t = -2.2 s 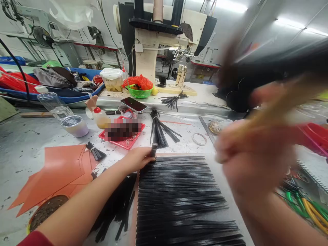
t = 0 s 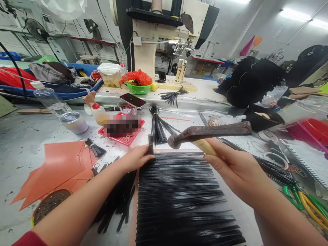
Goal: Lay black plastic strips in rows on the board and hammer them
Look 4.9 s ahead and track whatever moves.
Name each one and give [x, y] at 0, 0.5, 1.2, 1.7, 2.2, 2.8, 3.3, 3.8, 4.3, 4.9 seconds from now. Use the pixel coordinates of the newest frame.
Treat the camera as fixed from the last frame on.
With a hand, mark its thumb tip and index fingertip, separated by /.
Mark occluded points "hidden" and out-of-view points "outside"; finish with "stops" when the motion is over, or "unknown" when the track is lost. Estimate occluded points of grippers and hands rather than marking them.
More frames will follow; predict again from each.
hammer with wooden handle: [204, 138] [239, 118] [209, 131] [200, 133] [192, 135] [224, 130] [181, 147] [214, 141] [323, 127] [218, 149]
flat metal cutting punch: [151, 145] [152, 147] [149, 146] [152, 149] [149, 147] [152, 152] [153, 157] [150, 153] [154, 158] [151, 155]
left hand: [153, 156]/[154, 153] [154, 157]/[155, 155] [153, 156]/[153, 155] [154, 159]/[156, 158] [153, 157]/[154, 156] [155, 162]/[158, 159] [155, 164]/[157, 160] [155, 164]/[157, 160] [154, 167]/[158, 164] [155, 167]/[158, 162]
right hand: [206, 154]/[196, 143] [236, 151]/[221, 132] [210, 151]/[200, 134] unknown

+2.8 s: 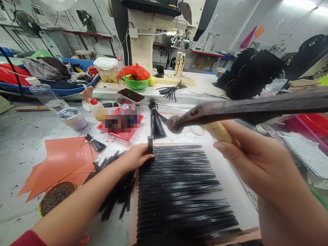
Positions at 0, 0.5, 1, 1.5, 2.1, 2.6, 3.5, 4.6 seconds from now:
hammer with wooden handle: [218, 120] [178, 139] [209, 132] [307, 112] [212, 138] [215, 139] [221, 140] [175, 152]
flat metal cutting punch: [150, 146] [152, 150] [149, 147] [153, 152] [149, 149] [152, 154] [143, 145] [152, 161]
left hand: [153, 155]/[156, 152] [153, 157]/[155, 153] [153, 157]/[156, 153] [153, 160]/[157, 157] [153, 160]/[157, 156] [153, 162]/[156, 159] [152, 156]/[152, 154] [153, 165]/[155, 162]
right hand: [220, 143]/[209, 122] [188, 152]/[178, 138] [209, 152]/[198, 139] [208, 140]/[190, 133] [215, 161]/[203, 143] unknown

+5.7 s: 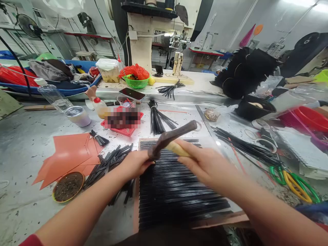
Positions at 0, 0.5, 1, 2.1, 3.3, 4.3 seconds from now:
hammer with wooden handle: [172, 141] [211, 132] [233, 102] [178, 139] [171, 158] hidden
flat metal cutting punch: [152, 158] [150, 149] [153, 156] [153, 159] [152, 163] [153, 162]
left hand: [152, 160]/[154, 159] [154, 158]/[156, 155] [153, 163]/[156, 161] [154, 166]/[156, 165] [154, 168]/[156, 165] [154, 171]/[156, 168]
right hand: [189, 152]/[177, 141] [213, 155]/[201, 138] [188, 151]/[177, 140] [187, 162]/[173, 144] [189, 171]/[176, 155] unknown

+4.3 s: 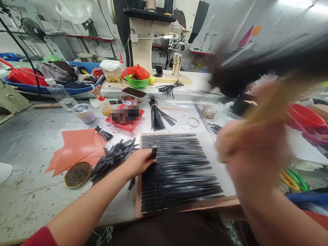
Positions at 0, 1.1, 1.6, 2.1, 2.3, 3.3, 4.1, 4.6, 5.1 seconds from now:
hammer with wooden handle: hidden [185, 151] [186, 151] [167, 145] [178, 147] hidden [213, 155] [204, 163] [203, 162]
flat metal cutting punch: [154, 153] [150, 151] [152, 152] [154, 161] [151, 156] [154, 157] [152, 156] [150, 155] [153, 156]
left hand: [154, 160]/[157, 158] [154, 159]/[156, 156] [154, 160]/[156, 158] [154, 165]/[155, 165] [153, 164]/[155, 162] [155, 165]/[157, 163] unknown

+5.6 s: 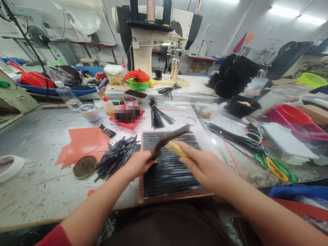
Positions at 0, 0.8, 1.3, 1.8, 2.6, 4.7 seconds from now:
hammer with wooden handle: [171, 141] [194, 143] [172, 151] [191, 160] [193, 160] hidden
flat metal cutting punch: [154, 156] [153, 152] [155, 164] [148, 154] [152, 154] [156, 160]
left hand: [155, 161]/[157, 160] [157, 160]/[159, 157] [156, 170]/[157, 169] [155, 164]/[155, 161] [155, 162]/[157, 160] [157, 168]/[158, 166]
right hand: [195, 152]/[182, 133] [205, 161]/[191, 144] [195, 170]/[180, 152] [204, 180]/[191, 165] [204, 176]/[193, 161] unknown

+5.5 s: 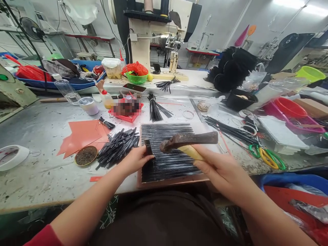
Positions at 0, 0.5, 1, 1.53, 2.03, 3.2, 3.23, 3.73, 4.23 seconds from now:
hammer with wooden handle: [187, 144] [204, 128] [175, 140] [198, 134] [273, 94] [268, 99] [193, 129] [204, 139] [318, 145]
flat metal cutting punch: [149, 148] [151, 148] [151, 151] [151, 150] [154, 154] [155, 157] [155, 157] [152, 154] [154, 157]
left hand: [153, 155]/[154, 153] [154, 156]/[156, 154] [153, 157]/[153, 156] [154, 158]/[155, 156] [155, 161]/[155, 161] [155, 163]/[156, 163] [155, 164]/[156, 163] [155, 162]/[156, 159] [155, 165]/[157, 162]
right hand: [197, 161]/[186, 146] [210, 148]/[201, 128] [187, 153]/[176, 138] [202, 155]/[190, 136] [211, 137]/[197, 141] [210, 147]/[189, 129] [199, 149]/[183, 132] [211, 161]/[197, 140] outside/[244, 111]

